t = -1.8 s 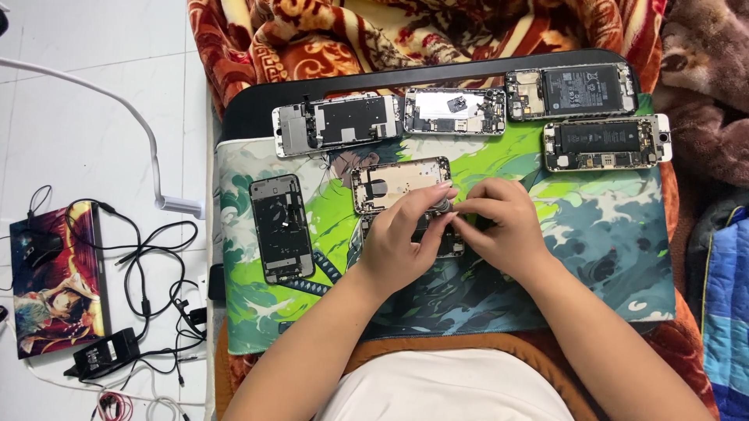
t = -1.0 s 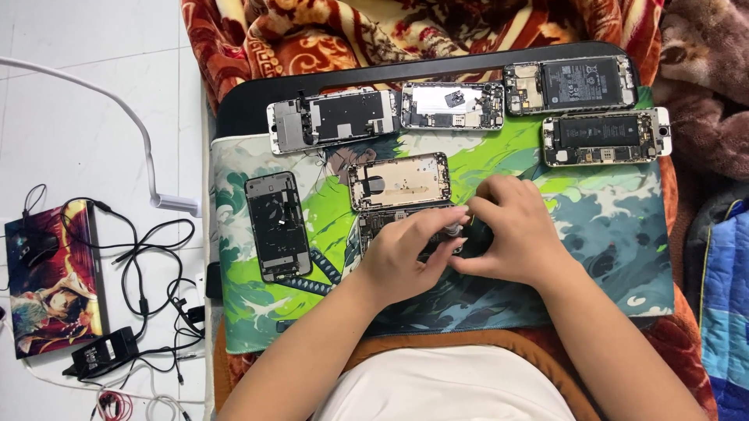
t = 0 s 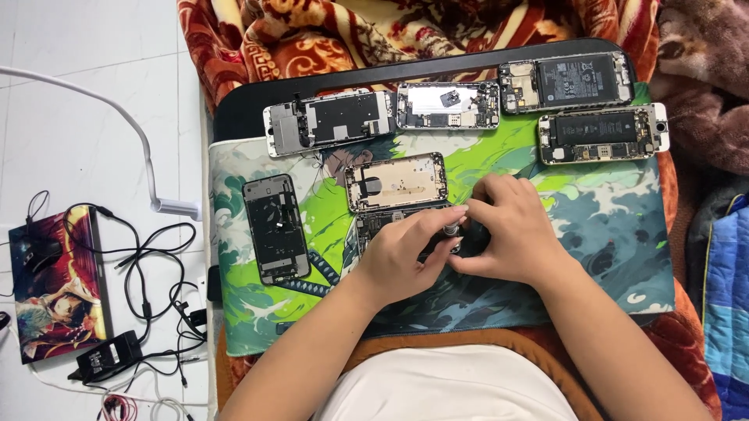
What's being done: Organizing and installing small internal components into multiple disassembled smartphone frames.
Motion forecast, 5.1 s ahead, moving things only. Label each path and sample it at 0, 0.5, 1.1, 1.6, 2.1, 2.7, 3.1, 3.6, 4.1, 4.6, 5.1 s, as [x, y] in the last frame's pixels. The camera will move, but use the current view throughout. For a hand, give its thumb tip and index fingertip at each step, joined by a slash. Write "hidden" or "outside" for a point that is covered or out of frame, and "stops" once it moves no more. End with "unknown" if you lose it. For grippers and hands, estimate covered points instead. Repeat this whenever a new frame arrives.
small grey precision screwdriver: [451, 229] hidden hidden [411, 194] [386, 171] [384, 170] [416, 190] [435, 214] [434, 210] [423, 208] [442, 229]
left hand: [454, 238]/[465, 210] [458, 243]/[475, 245] [473, 240]/[482, 241] [418, 203]/[410, 174] [396, 180]/[383, 141] [395, 179]/[378, 140] [430, 205]/[404, 160] [446, 215]/[445, 186] [442, 215]/[443, 183] [433, 218]/[421, 182] [447, 238]/[450, 204]
right hand: [442, 252]/[471, 226] [445, 250]/[472, 228] [450, 247]/[476, 225] [443, 253]/[468, 226] [441, 253]/[467, 228] [443, 244]/[464, 223] [444, 214]/[441, 212] [452, 216]/[453, 215] [451, 218]/[454, 213] [443, 259]/[467, 219] [443, 255]/[472, 234]

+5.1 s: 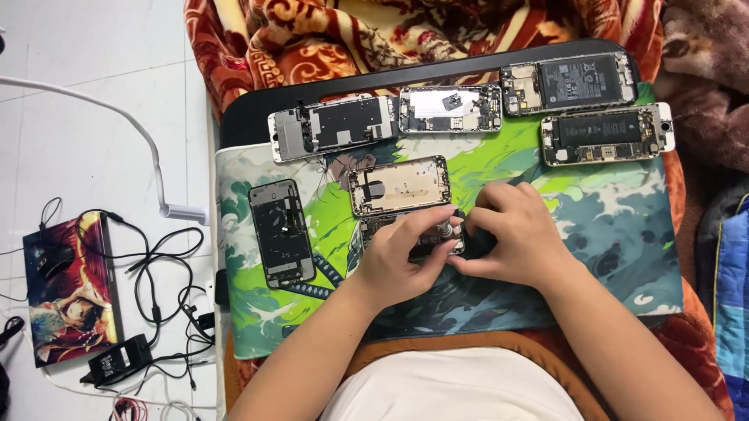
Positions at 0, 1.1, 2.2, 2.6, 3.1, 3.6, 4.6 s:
small grey precision screwdriver: [446, 230] [457, 242] [444, 232] [445, 232] [453, 237] [454, 237] hidden
left hand: [451, 239]/[454, 205] [458, 246]/[470, 225] [452, 241]/[450, 212] [454, 241]/[454, 210] [458, 243]/[467, 217] [456, 244]/[467, 218] [468, 251]/[487, 256]
right hand: [448, 256]/[477, 235] [446, 258]/[475, 234] [457, 240]/[458, 243] [452, 256]/[460, 232] [455, 259]/[474, 241] [457, 261]/[478, 245] [450, 252]/[472, 241]

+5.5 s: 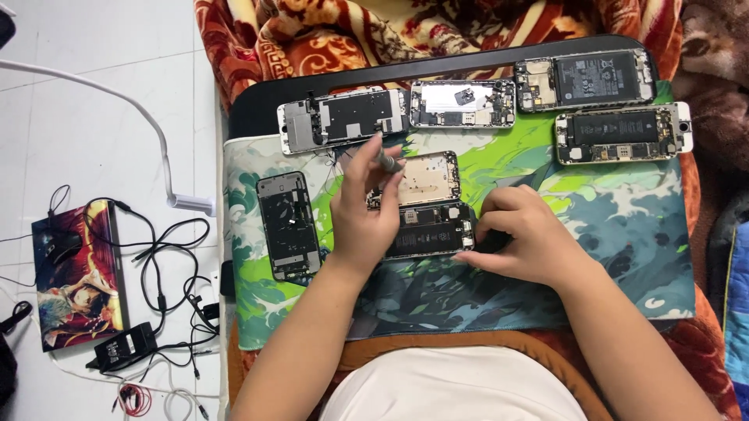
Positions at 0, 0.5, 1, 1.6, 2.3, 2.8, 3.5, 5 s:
small grey precision screwdriver: [390, 164] [401, 170] [404, 168] [383, 163] [387, 163] [397, 168] [421, 190] [441, 209]
left hand: [398, 175]/[375, 135] [411, 182]/[397, 142] [413, 180]/[401, 138] [400, 175]/[356, 134] [402, 175]/[360, 132] [412, 183]/[385, 138] [420, 197]/[426, 163] [444, 215]/[449, 182]
right hand: [458, 251]/[481, 242] [460, 245]/[479, 242] [462, 240]/[476, 239] [426, 193]/[426, 184] [425, 191]/[426, 187] [426, 191]/[429, 189] [430, 196]/[436, 198] [450, 259]/[455, 203]

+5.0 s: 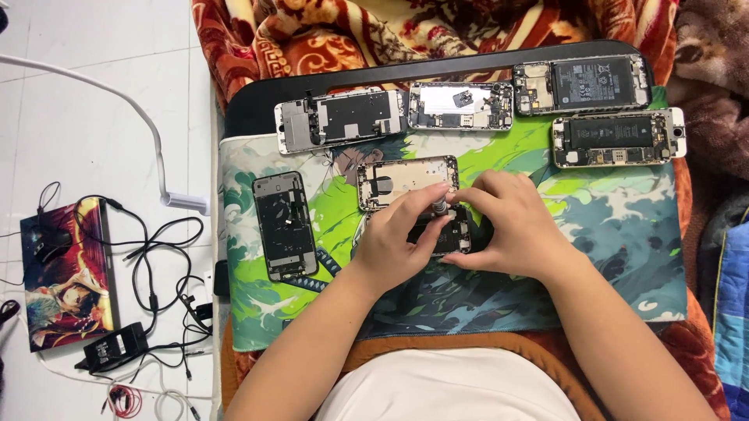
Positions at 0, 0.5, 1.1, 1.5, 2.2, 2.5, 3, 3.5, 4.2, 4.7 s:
small grey precision screwdriver: [439, 207] hidden hidden hidden hidden hidden [381, 157] [400, 171] [406, 169] [422, 179]
left hand: [441, 213]/[447, 181] [469, 215]/[474, 213] [470, 222]/[486, 220] [470, 218]/[487, 213] [461, 223]/[481, 225] [467, 224]/[487, 199] [396, 173]/[366, 128] [410, 184]/[398, 142] [416, 180]/[401, 138] [436, 193]/[416, 150]
right hand: [447, 258]/[452, 201] [450, 254]/[454, 199] [453, 251]/[455, 198] [453, 252]/[456, 199] [464, 250]/[457, 198] [464, 250]/[463, 203] [445, 257]/[451, 206] [441, 260]/[448, 204] [445, 231]/[449, 197] [448, 203]/[445, 199]

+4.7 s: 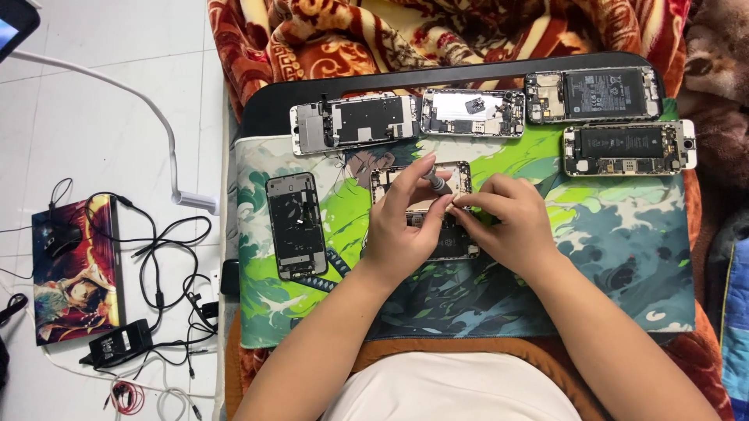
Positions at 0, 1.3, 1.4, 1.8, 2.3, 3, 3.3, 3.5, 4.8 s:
small grey precision screwdriver: [435, 182] [437, 184] [431, 184] [435, 194] hidden hidden hidden hidden [421, 174]
left hand: [448, 197]/[430, 153] [445, 198]/[432, 155] [441, 198]/[427, 156] [441, 206]/[440, 165] [467, 213]/[470, 184] [461, 204]/[473, 201] [467, 204]/[467, 209] [476, 210]/[474, 205] [429, 184]/[423, 146]
right hand: [459, 207]/[456, 203] [453, 212]/[453, 198] [453, 223]/[455, 195] [454, 257]/[460, 206] stops

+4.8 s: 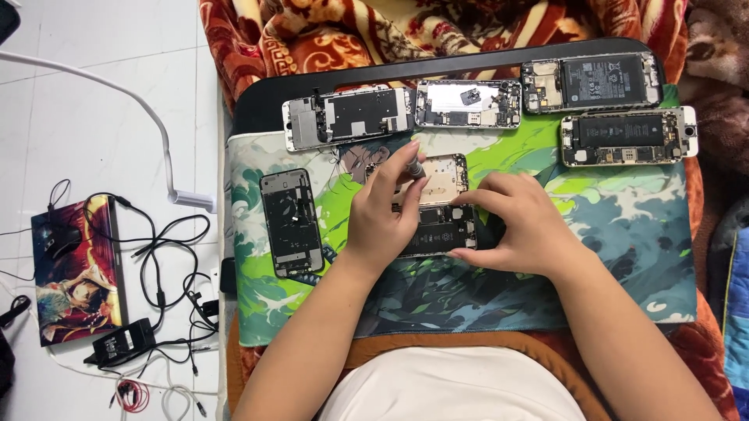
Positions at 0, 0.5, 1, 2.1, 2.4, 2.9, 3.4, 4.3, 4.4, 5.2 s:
small grey precision screwdriver: [414, 170] [422, 179] [423, 179] hidden hidden [405, 173] [452, 208] hidden hidden hidden
left hand: [423, 179]/[415, 142] [430, 188]/[425, 149] [433, 191]/[420, 152] [452, 212]/[464, 186] [454, 202]/[462, 176] [421, 189]/[389, 145] [460, 215]/[463, 178] [471, 226]/[490, 204] [488, 227]/[491, 215] [486, 220]/[489, 218]
right hand: [451, 253]/[454, 202] [452, 244]/[454, 202] [452, 211]/[453, 195] [462, 214]/[465, 205] [456, 206]/[462, 208] [452, 252]/[456, 197] [454, 251]/[460, 196] [455, 247]/[466, 204] stops

